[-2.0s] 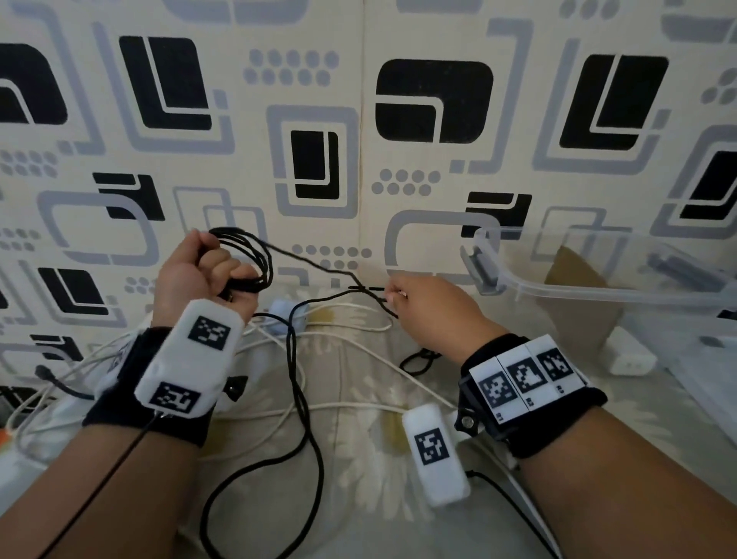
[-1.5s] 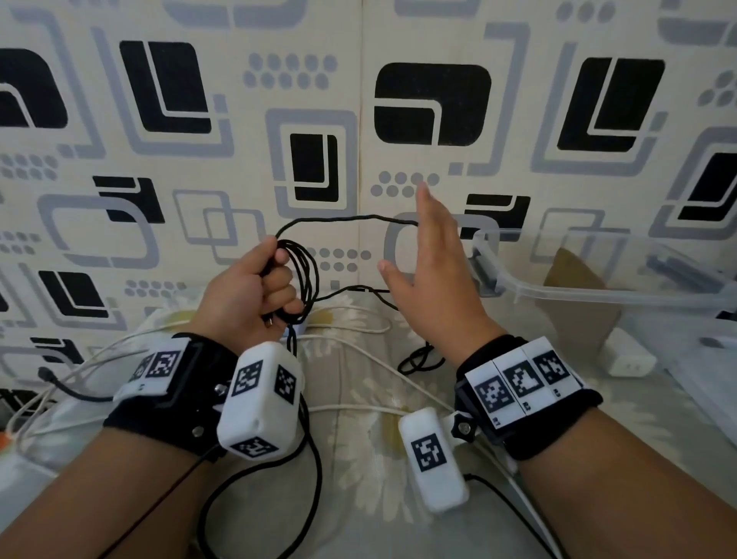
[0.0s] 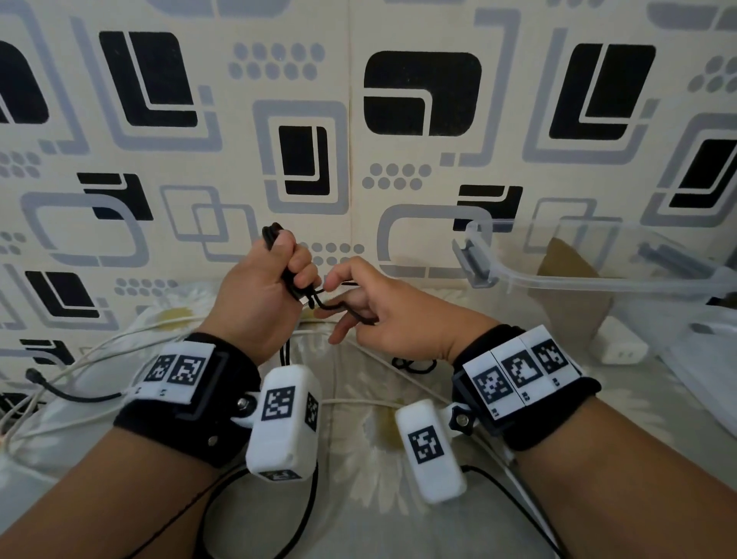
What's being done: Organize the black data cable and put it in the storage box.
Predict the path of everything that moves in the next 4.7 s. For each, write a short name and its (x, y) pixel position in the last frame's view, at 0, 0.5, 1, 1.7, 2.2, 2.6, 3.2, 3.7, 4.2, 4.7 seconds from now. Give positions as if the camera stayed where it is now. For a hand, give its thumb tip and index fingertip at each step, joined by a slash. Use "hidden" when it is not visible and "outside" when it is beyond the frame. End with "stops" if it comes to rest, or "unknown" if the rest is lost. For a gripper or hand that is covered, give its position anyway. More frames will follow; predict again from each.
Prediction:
black data cable: (295, 288) (306, 295) (310, 301) (320, 295) (329, 305) (351, 307) (329, 272) (346, 262) (296, 244) (279, 224)
left hand: (290, 238)/(286, 254) (303, 245)/(316, 254) (310, 252)/(321, 263) (330, 250)/(332, 270) (346, 273)/(353, 300) (342, 253)/(329, 300) (309, 235)/(318, 280) (306, 234)/(303, 278) (233, 220)/(238, 256) (207, 195)/(211, 231)
right hand: (353, 326)/(326, 293) (341, 317)/(339, 305) (333, 322)/(317, 317) (328, 315)/(314, 311) (333, 291)/(353, 279) (344, 286)/(354, 261) (349, 261)/(345, 286) (372, 220)/(376, 263) (374, 243)/(370, 274) (361, 244)/(359, 275)

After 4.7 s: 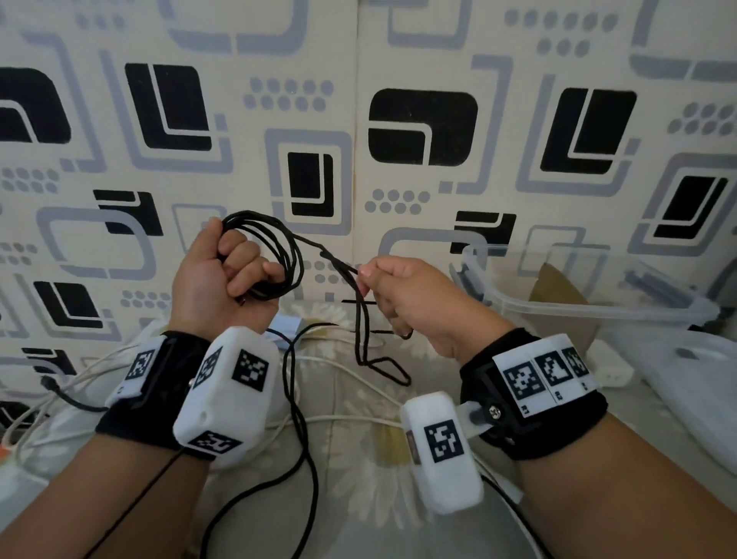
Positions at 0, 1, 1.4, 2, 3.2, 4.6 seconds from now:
black data cable: (288, 247) (171, 164) (110, 165) (291, 92) (287, 224) (345, 304)
left hand: (221, 218)/(224, 252) (94, 126)/(45, 157) outside (192, 27)/(202, 75) (183, 160)/(201, 210) (373, 318)/(356, 326)
right hand: (363, 266)/(361, 296) (678, 250)/(682, 292) outside (552, 176)/(517, 196) (356, 352)/(311, 302) (356, 310)/(368, 286)

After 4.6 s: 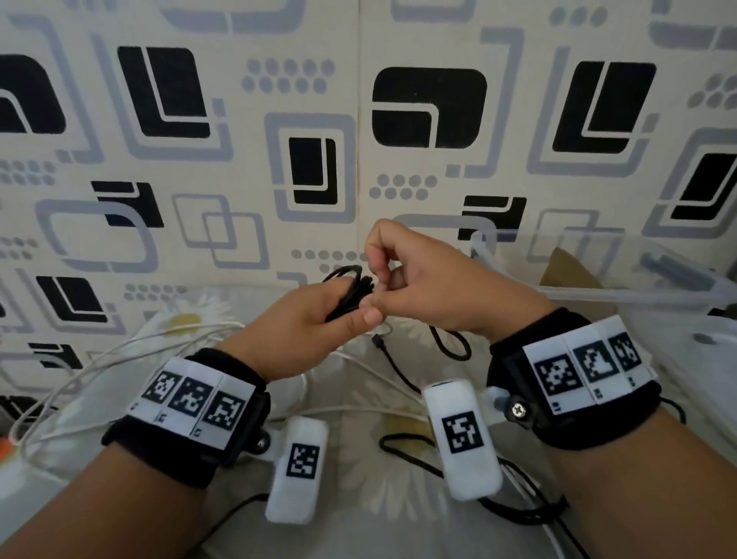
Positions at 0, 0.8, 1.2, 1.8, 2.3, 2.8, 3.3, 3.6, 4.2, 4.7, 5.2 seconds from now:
black data cable: (352, 293) (256, 248) (265, 251) (308, 265) (320, 275) (346, 273) (321, 256) (296, 242) (315, 60) outside outside
left hand: (382, 307)/(364, 316) (270, 232)/(269, 268) (281, 232)/(285, 276) (323, 265)/(310, 310) (332, 273)/(312, 318) (298, 231)/(282, 276) (261, 218)/(256, 260) (233, 211)/(236, 251) outside/(174, 28) outside outside
right hand: (364, 300)/(376, 274) (369, 239)/(364, 253) (436, 157)/(419, 198) (403, 249)/(385, 222) (416, 208)/(404, 210) (378, 242)/(372, 246) (340, 294)/(326, 301) (335, 297)/(351, 288) (353, 157)/(356, 174) (436, 30)/(423, 38) (408, 72)/(413, 99)

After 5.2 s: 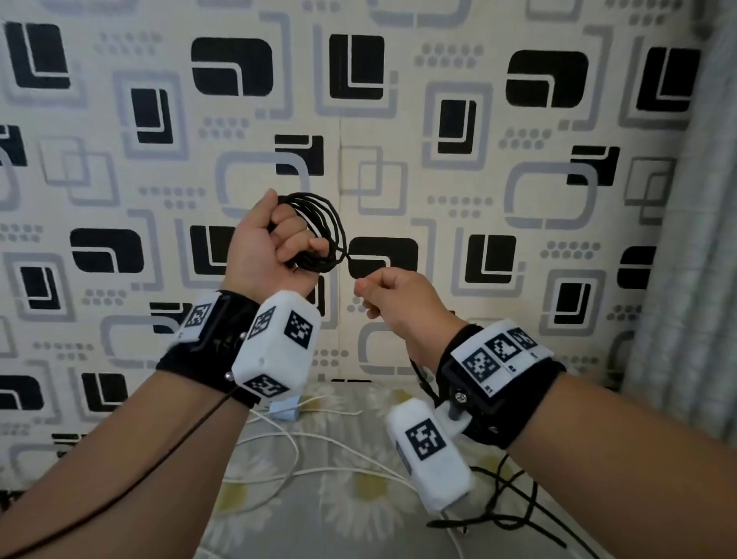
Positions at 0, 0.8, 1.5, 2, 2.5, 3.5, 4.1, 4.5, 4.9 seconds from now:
black data cable: (332, 225) (322, 282) (350, 275) (362, 316) (329, 303) (312, 272) (329, 259) (287, 260) (285, 250)
left hand: (278, 192)/(274, 223) (320, 229)/(319, 249) (364, 296)/(357, 315) (372, 345)/(356, 345) (343, 314)/(320, 330) (320, 289)/(312, 308) (337, 264)/(321, 300) (301, 266)/(284, 291) (300, 252)/(284, 283)
right hand: (356, 280)/(358, 293) (333, 326)/(322, 314) (354, 344)/(347, 344) (379, 345)/(382, 336) (367, 341)/(373, 356) (423, 266)/(429, 263) (341, 326)/(338, 318) (358, 302)/(359, 312) (376, 306)/(366, 327)

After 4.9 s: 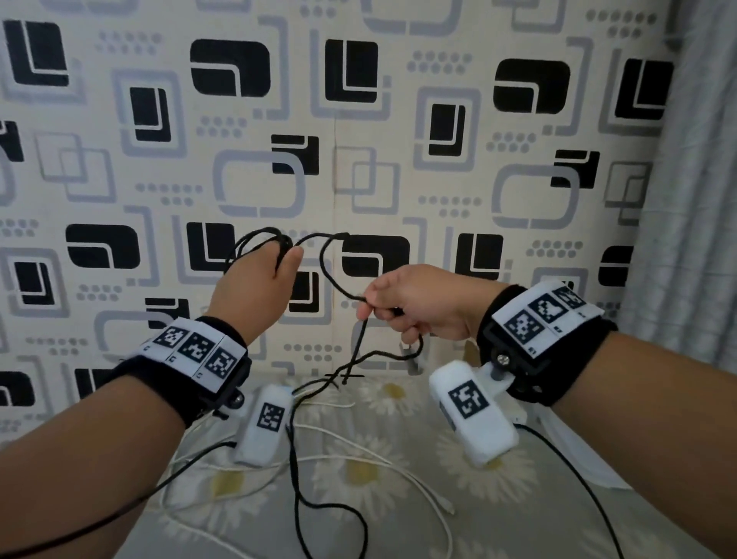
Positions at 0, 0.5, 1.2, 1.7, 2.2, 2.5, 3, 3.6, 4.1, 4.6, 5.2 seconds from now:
black data cable: (283, 243) (277, 259) (266, 271) (300, 238) (359, 289) (346, 276) (307, 254) (297, 322) (324, 343) (359, 338) (329, 332)
left hand: (297, 246)/(281, 276) (290, 262)/(272, 288) (276, 268)/(261, 298) (311, 238)/(291, 271) (342, 267)/(311, 287) (322, 240)/(308, 273) (272, 212)/(270, 247) (300, 265)/(297, 287) (341, 285)/(338, 346) (369, 315)/(342, 363) (333, 302)/(301, 334)
right hand: (369, 296)/(359, 316) (406, 230)/(408, 238) (418, 263)/(409, 264) (380, 244)/(382, 234) (386, 242)/(382, 253) (359, 291)/(353, 315) (355, 346)/(356, 357) (328, 364)/(311, 356) (334, 337)/(336, 336) (343, 340)/(350, 334) (369, 311)/(354, 345)

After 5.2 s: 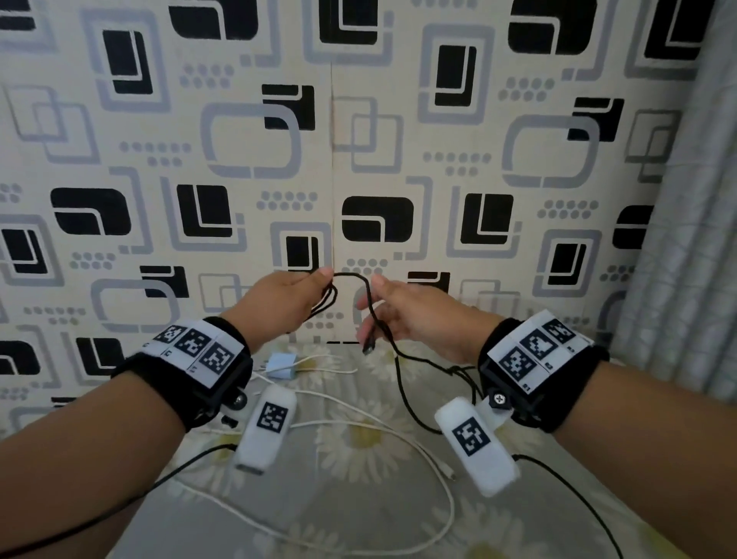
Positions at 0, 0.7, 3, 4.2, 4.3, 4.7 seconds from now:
black data cable: (328, 295) (295, 281) (212, 314) (245, 308) (254, 310) (324, 300)
left hand: (332, 263)/(298, 298) (281, 238)/(267, 275) (190, 293)/(201, 314) (214, 281)/(223, 305) (220, 282)/(228, 305) (298, 260)/(296, 298)
right hand: (370, 272)/(354, 308) (387, 298)/(372, 303) (585, 286)/(581, 286) (402, 305)/(395, 310) (400, 348)/(396, 354) (347, 296)/(354, 277)

